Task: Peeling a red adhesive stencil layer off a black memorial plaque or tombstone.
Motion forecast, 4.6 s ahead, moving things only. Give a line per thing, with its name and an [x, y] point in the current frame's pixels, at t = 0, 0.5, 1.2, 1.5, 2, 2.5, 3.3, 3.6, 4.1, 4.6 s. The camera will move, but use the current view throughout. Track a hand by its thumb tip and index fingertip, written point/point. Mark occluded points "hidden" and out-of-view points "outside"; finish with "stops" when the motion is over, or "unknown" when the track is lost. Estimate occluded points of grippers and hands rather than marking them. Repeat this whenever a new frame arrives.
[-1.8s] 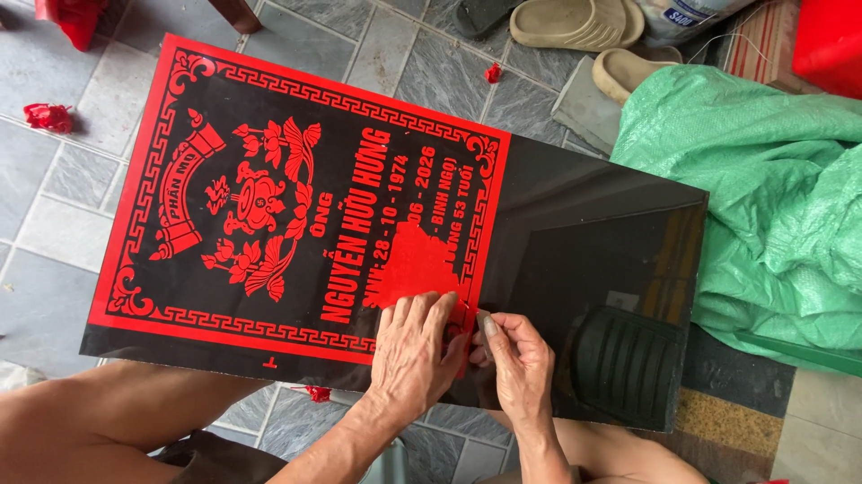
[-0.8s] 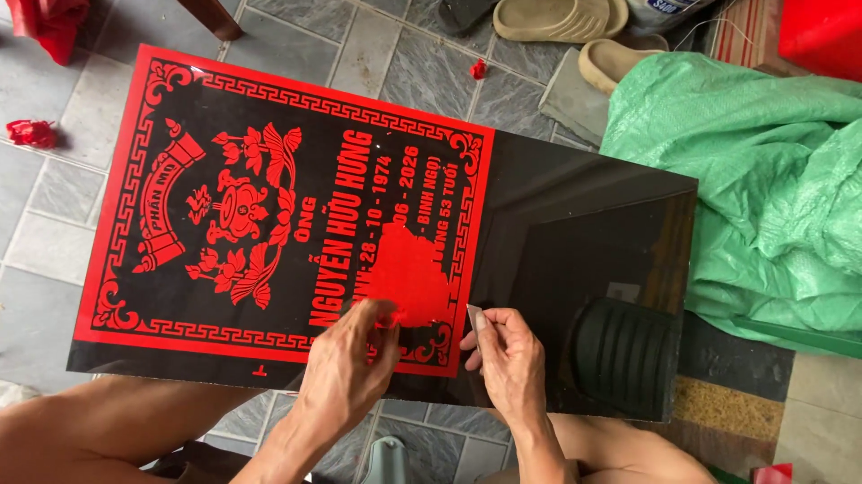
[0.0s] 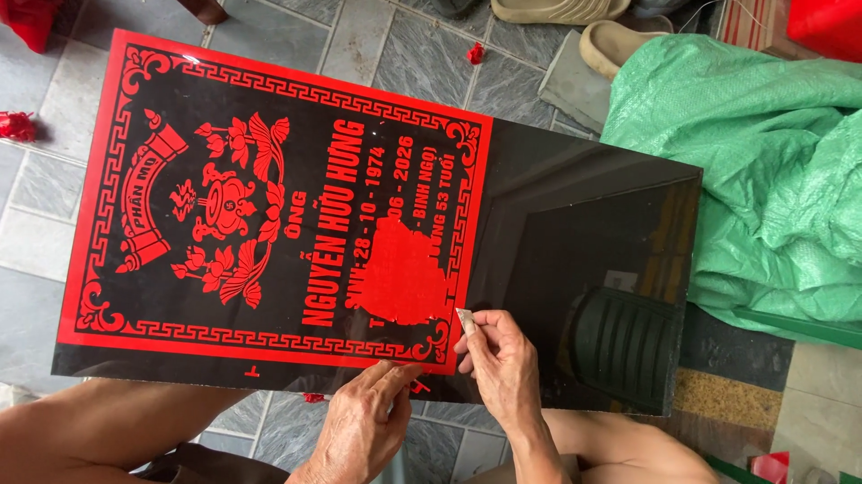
small metal blade: [463, 316] [461, 315] [460, 314] [466, 317] [466, 318] [454, 309] [443, 313] [457, 300] [480, 299] [475, 304]
small red vinyl stencil scrap: [420, 387] [441, 368] [456, 349] [465, 349] [456, 348] [447, 353] [434, 341] [436, 335] [454, 322] [462, 335]
left hand: [400, 395]/[419, 368] [425, 376]/[435, 335] [444, 357]/[444, 310] [449, 354]/[451, 306] [445, 354]/[451, 310] [437, 358]/[437, 310] [424, 351]/[430, 309] [422, 345]/[426, 294] [434, 321]/[429, 312] [449, 327]/[425, 295]
right hand: [467, 325]/[464, 324] [463, 320]/[463, 322] [466, 320]/[463, 319] [470, 320]/[466, 322] [476, 321]/[466, 322] [462, 314]/[456, 314] [454, 315]/[444, 317] [472, 304]/[461, 305] [489, 305]/[481, 305] [485, 308]/[476, 307]

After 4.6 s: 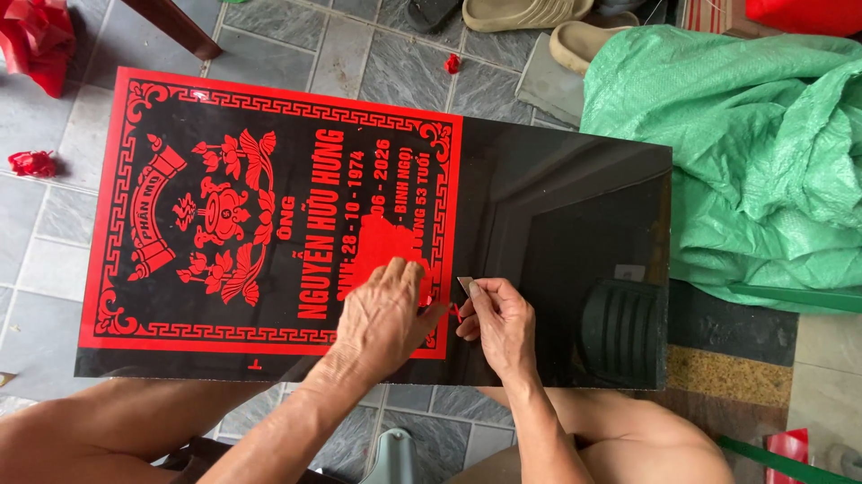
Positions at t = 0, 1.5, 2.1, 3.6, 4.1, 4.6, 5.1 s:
small metal blade: [465, 284] [455, 285] [456, 285] [456, 285] [445, 291] [441, 283] [446, 282]
small red vinyl stencil scrap: [453, 309] hidden hidden [329, 229] [404, 362] [428, 321] [439, 308]
left hand: [440, 303]/[415, 275] [418, 265]/[402, 274] [408, 248]/[402, 254] [342, 235]/[345, 246] [397, 375]/[405, 362] [413, 331]/[418, 292] [425, 319]/[431, 270]
right hand: [474, 286]/[466, 287] [465, 289]/[458, 289] [465, 289]/[457, 289] [465, 290]/[457, 291] [450, 296]/[446, 296] [445, 288]/[443, 287] [446, 287]/[441, 288]

